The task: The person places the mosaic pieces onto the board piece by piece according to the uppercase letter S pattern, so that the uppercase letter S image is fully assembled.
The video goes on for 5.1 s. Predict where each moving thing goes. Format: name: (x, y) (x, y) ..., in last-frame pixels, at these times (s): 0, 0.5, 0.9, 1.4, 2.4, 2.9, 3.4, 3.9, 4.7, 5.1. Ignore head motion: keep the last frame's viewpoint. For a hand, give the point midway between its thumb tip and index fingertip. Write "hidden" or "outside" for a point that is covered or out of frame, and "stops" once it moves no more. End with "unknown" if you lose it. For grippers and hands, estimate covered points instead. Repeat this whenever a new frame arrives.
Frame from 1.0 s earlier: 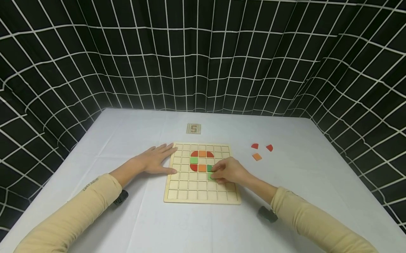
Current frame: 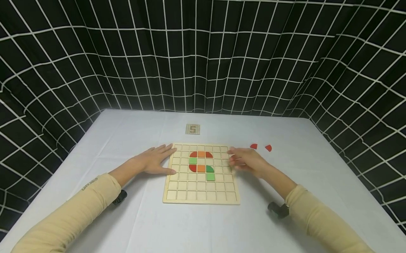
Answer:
red quarter-circle tile: (268, 148) (268, 148) (268, 148) (268, 148) (268, 147) (267, 147) (263, 148) (256, 152) (236, 169) (226, 179)
right hand: (233, 152) (257, 137) (270, 133) (280, 136) (270, 145) (269, 146) (264, 148) (257, 153) (238, 169) (229, 178)

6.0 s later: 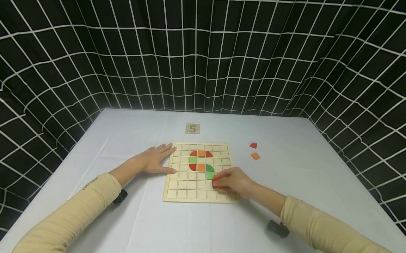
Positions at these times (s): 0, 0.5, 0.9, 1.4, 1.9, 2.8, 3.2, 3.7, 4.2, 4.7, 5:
right hand: (216, 182) (216, 182) (216, 182) (216, 182) (214, 181) (214, 183) (213, 182) (216, 175) (234, 150) (255, 140) (262, 139)

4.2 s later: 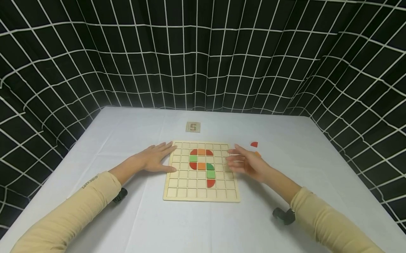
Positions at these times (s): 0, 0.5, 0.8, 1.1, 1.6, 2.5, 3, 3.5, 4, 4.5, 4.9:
orange square tile: (256, 155) (256, 155) (256, 155) (256, 155) (256, 155) (255, 155) (254, 155) (253, 153) (243, 155) (228, 161) (218, 167)
right hand: (235, 149) (256, 139) (263, 137) (270, 138) (269, 145) (258, 153) (257, 154) (255, 153) (245, 153) (230, 160) (219, 166)

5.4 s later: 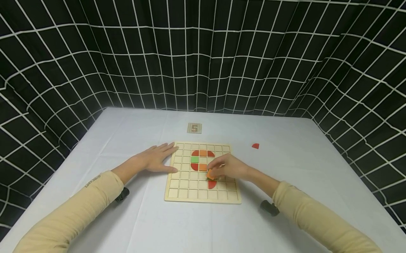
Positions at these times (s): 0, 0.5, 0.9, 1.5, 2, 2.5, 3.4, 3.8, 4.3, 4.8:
orange square tile: (211, 175) (205, 180) (203, 182) stops
right hand: (212, 173) (206, 179) (204, 182) (204, 181) (205, 174) (220, 149) (254, 127) (263, 128) (267, 136) (255, 140)

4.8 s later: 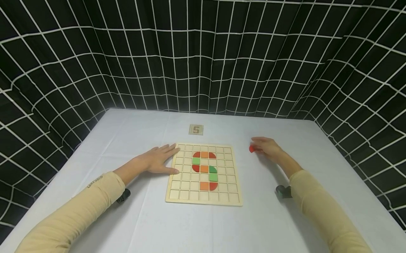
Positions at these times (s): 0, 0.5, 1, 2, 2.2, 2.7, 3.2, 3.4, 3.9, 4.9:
red quarter-circle tile: (252, 149) (251, 150) (251, 149) (245, 152) (239, 156) (222, 168) (213, 174) (208, 175) (196, 180) hidden
right hand: (257, 142) (255, 146) (254, 148) (246, 152) (239, 155) (222, 164) (212, 170) (207, 173) (197, 178) unknown

